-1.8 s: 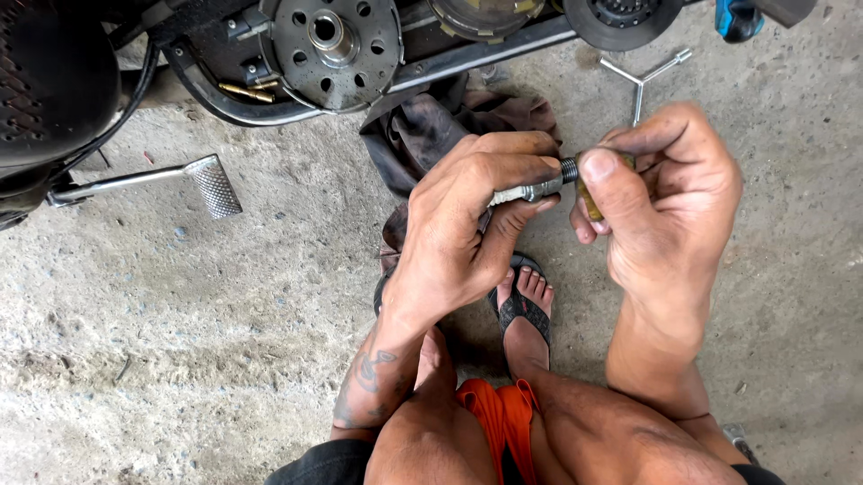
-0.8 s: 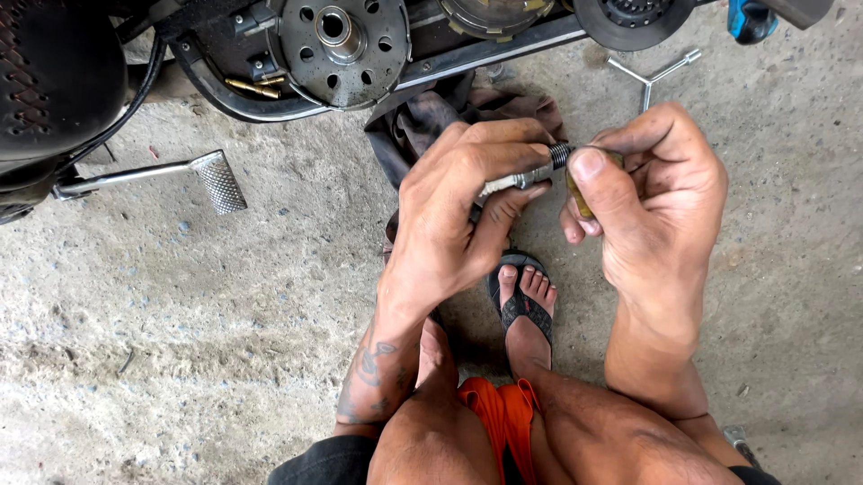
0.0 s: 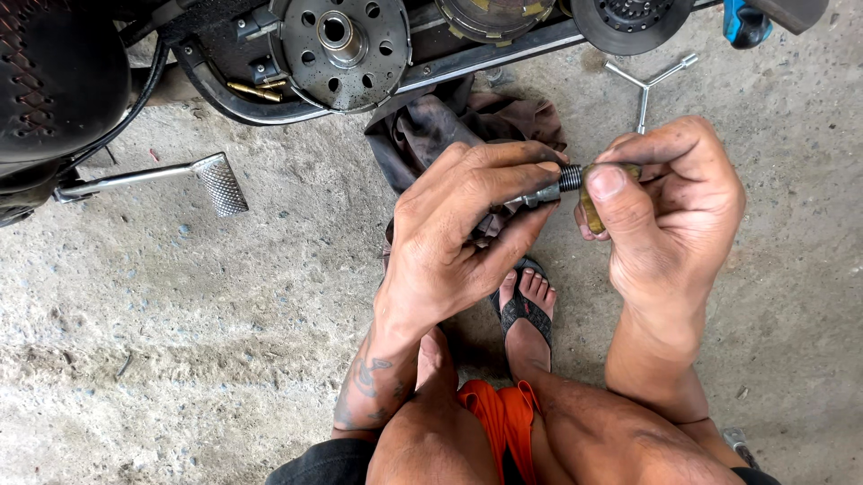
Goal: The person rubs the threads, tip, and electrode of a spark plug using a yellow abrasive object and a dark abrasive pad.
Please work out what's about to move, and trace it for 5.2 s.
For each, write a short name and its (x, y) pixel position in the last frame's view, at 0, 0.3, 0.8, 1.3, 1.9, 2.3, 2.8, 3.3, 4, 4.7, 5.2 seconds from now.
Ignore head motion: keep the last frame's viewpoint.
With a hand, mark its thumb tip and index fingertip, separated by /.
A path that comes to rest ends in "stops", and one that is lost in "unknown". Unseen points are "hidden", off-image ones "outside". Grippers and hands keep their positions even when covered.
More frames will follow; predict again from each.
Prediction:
spark plug: (538, 195) (541, 197) (551, 195) (547, 188) (548, 187) (549, 187) (575, 170) (572, 163) (557, 161) (559, 163) (562, 169)
left hand: (553, 205)/(551, 177) (552, 209)/(553, 174) (553, 207)/(559, 175) (550, 198)/(555, 167) (550, 199)/(554, 172) (552, 196)/(555, 169) (552, 198)/(564, 176) (538, 188)/(562, 170) (530, 204)/(564, 179) stops
right hand: (598, 168)/(622, 169) (598, 159)/(617, 165) (602, 157)/(633, 164) (591, 152)/(620, 166) (603, 161)/(632, 164) (599, 163)/(628, 167) (603, 154)/(633, 164) stops

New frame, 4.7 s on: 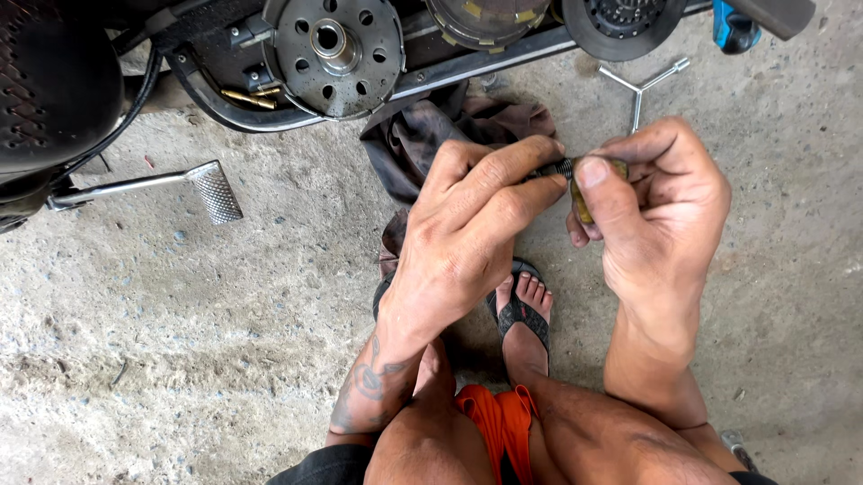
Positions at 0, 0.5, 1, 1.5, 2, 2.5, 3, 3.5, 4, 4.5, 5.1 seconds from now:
spark plug: (550, 170) (554, 175) (551, 182) (531, 198) (515, 189) (509, 182) (525, 192) (542, 199) (499, 184) (493, 185) (521, 168)
folded sandpaper, yellow back and dark face: (583, 197) (586, 196) (623, 188) (620, 177) (654, 155) (627, 105) (592, 171) (623, 161) (580, 163) (552, 158) (602, 142)
left hand: (519, 206)/(557, 184) (525, 208)/(560, 188) (532, 200)/(552, 194) (557, 213)/(545, 172) (550, 196)/(538, 158) (543, 188)/(528, 148) (546, 206)/(538, 165) (521, 203)/(549, 186) (557, 189)/(552, 155) (539, 165)/(544, 157) (538, 185)/(546, 149)
right hand: (589, 158)/(611, 173) (590, 158)/(613, 170) (651, 157)/(661, 162) (640, 158)/(668, 139) (661, 144)/(690, 137) (602, 164)/(631, 77) (602, 179)/(613, 154) (621, 193)/(649, 178) (606, 177)/(599, 167) (552, 168)/(570, 149) (604, 155)/(655, 124)

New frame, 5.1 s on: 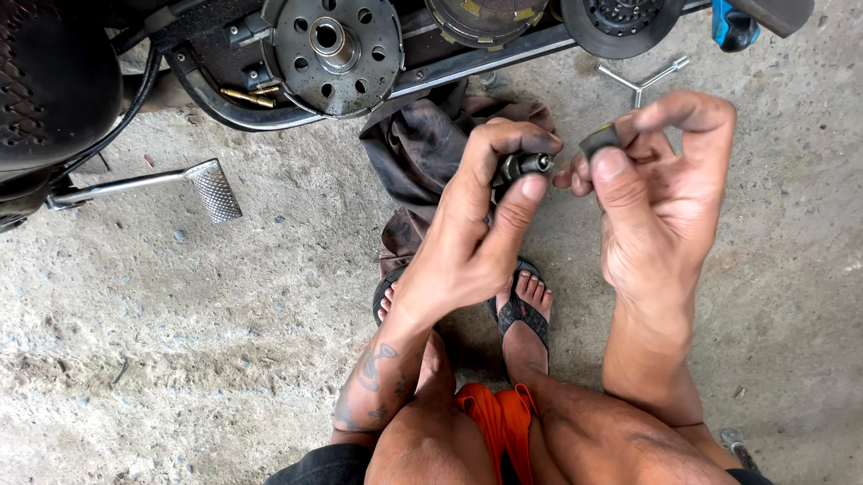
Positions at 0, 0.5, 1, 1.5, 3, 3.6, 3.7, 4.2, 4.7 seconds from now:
spark plug: (519, 166) (531, 173) (519, 168) (509, 166) (507, 166) (526, 146) (531, 147) (518, 166) (512, 167)
folded sandpaper, yellow back and dark face: (600, 140) (594, 159) (574, 149) (568, 147) (562, 143) (561, 148) (569, 145) stops
left hand: (536, 182)/(545, 147) (544, 192)/(554, 143) (550, 177)/(536, 144) (543, 163)/(534, 135) (541, 156)/(532, 134) (534, 155)/(525, 130) (541, 162)/(530, 133) stops
right hand: (602, 153)/(654, 122) (589, 167)/(593, 145) (578, 157)/(575, 124) (576, 155)/(564, 123) (567, 151)/(558, 119) (566, 164)/(565, 120) (576, 159)/(568, 113) (579, 154)/(560, 118) (583, 154)/(555, 123)

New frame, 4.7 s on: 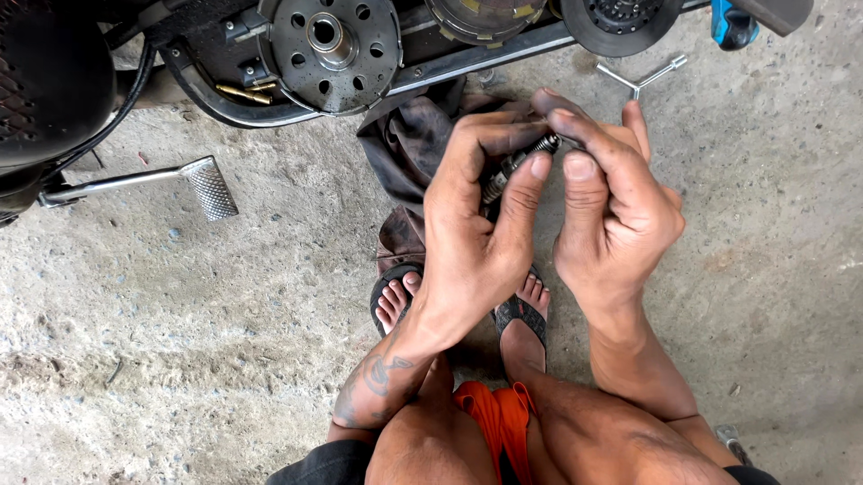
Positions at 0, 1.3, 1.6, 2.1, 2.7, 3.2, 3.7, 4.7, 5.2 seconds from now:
spark plug: (512, 166) (519, 159) (519, 151) (507, 149) (509, 153) (511, 142) (508, 145) (529, 150) (524, 150)
folded sandpaper, yellow back and dark face: (570, 143) (564, 151) (559, 157) (565, 151) (561, 142) (555, 138) (568, 134) (578, 133) (576, 132)
left hand: (537, 160)/(537, 132) (537, 161)/(525, 138) (535, 154)/(521, 132) (527, 149)/(524, 126) (527, 149)/(522, 135) (526, 148)/(517, 115) (524, 148)/(527, 120) (541, 153)/(537, 121) (539, 153)/(539, 126)
right hand: (583, 152)/(555, 121) (569, 166)/(566, 117) (562, 173)/(564, 128) (574, 167)/(556, 128) (568, 157)/(559, 114) (562, 156)/(564, 117) (582, 146)/(561, 114) (586, 152)/(583, 107) (584, 149)/(577, 105)

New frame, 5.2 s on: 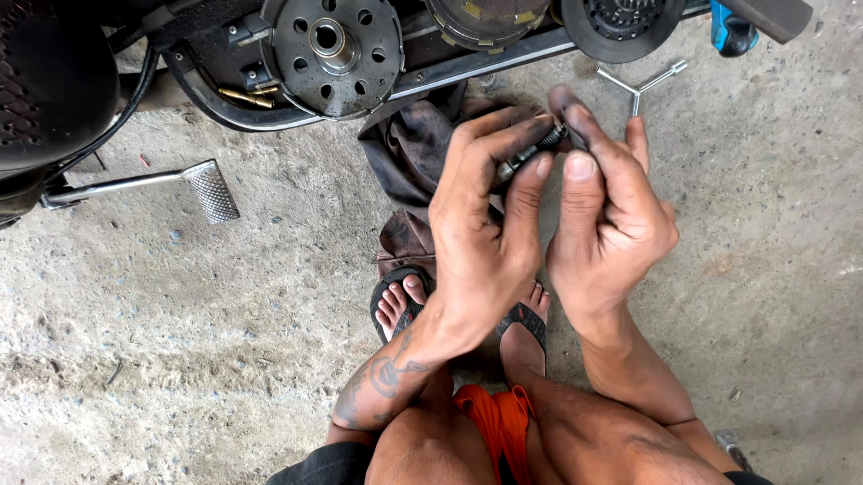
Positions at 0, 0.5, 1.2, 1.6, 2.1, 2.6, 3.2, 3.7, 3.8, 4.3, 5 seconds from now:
spark plug: (525, 156) (513, 156) (522, 153) (514, 151) (525, 162) (534, 161) (538, 187) (521, 172) stops
folded sandpaper, yellow back and dark face: (576, 139) (567, 138) (571, 133) (564, 139) (580, 133) (640, 122) (646, 151) (575, 192) (579, 179) (625, 159) (605, 154)
left hand: (539, 159)/(540, 132) (529, 156)/(531, 129) (541, 156)/(533, 125) (537, 152)/(524, 122) (547, 161)/(547, 130) (559, 182)/(551, 131) (547, 210)/(556, 179) (548, 180)/(544, 147) (553, 179)/(542, 144) (546, 191)/(546, 153) (546, 185)/(549, 151)
right hand: (584, 155)/(577, 112) (582, 146)/(566, 114) (579, 150)/(573, 108) (567, 157)/(573, 121) (595, 141)/(570, 110) (666, 133)/(646, 107) (650, 160)/(648, 147) (573, 197)/(585, 154) (578, 186)/(588, 144) (633, 165)/(615, 139) (630, 155)/(584, 136)

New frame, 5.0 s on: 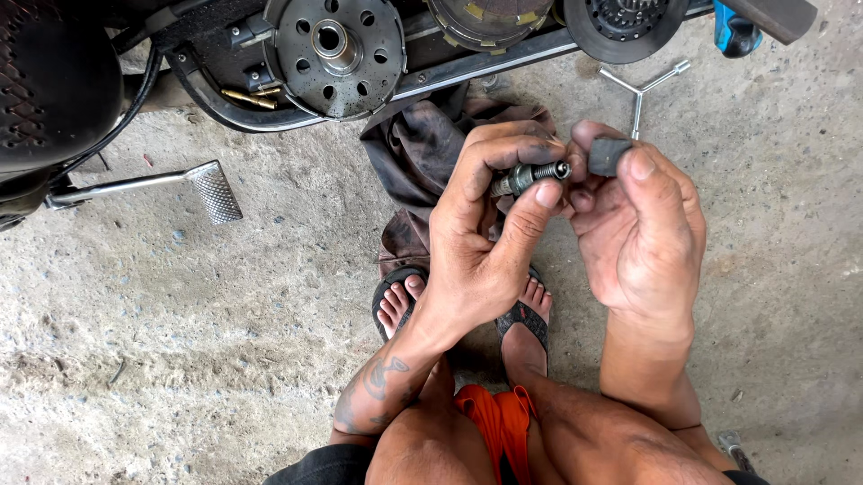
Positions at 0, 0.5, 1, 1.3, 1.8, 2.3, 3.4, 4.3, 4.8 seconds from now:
spark plug: (526, 176) (519, 174) (529, 177) (530, 180) (534, 178) (526, 183) (539, 210) (540, 205) (544, 198)
folded sandpaper, yellow back and dark face: (608, 156) (569, 165) (578, 173) (581, 174) (568, 188) (628, 157) (575, 232) (584, 211) (584, 199)
left hand: (549, 188)/(552, 154) (542, 179)/(537, 149) (550, 186)/(550, 153) (551, 190)/(557, 157) (548, 186)/(556, 158) (525, 195)/(539, 163) (553, 222)/(562, 193) (555, 223)/(566, 186) (560, 205)/(563, 178)
right hand: (634, 158)/(587, 139) (593, 180)/(565, 145) (589, 179)/(606, 164) (598, 175)/(617, 168) (584, 185)/(607, 177) (649, 149)/(632, 148) (589, 218)/(615, 187) (607, 196)/(629, 175) (604, 191)/(638, 162)

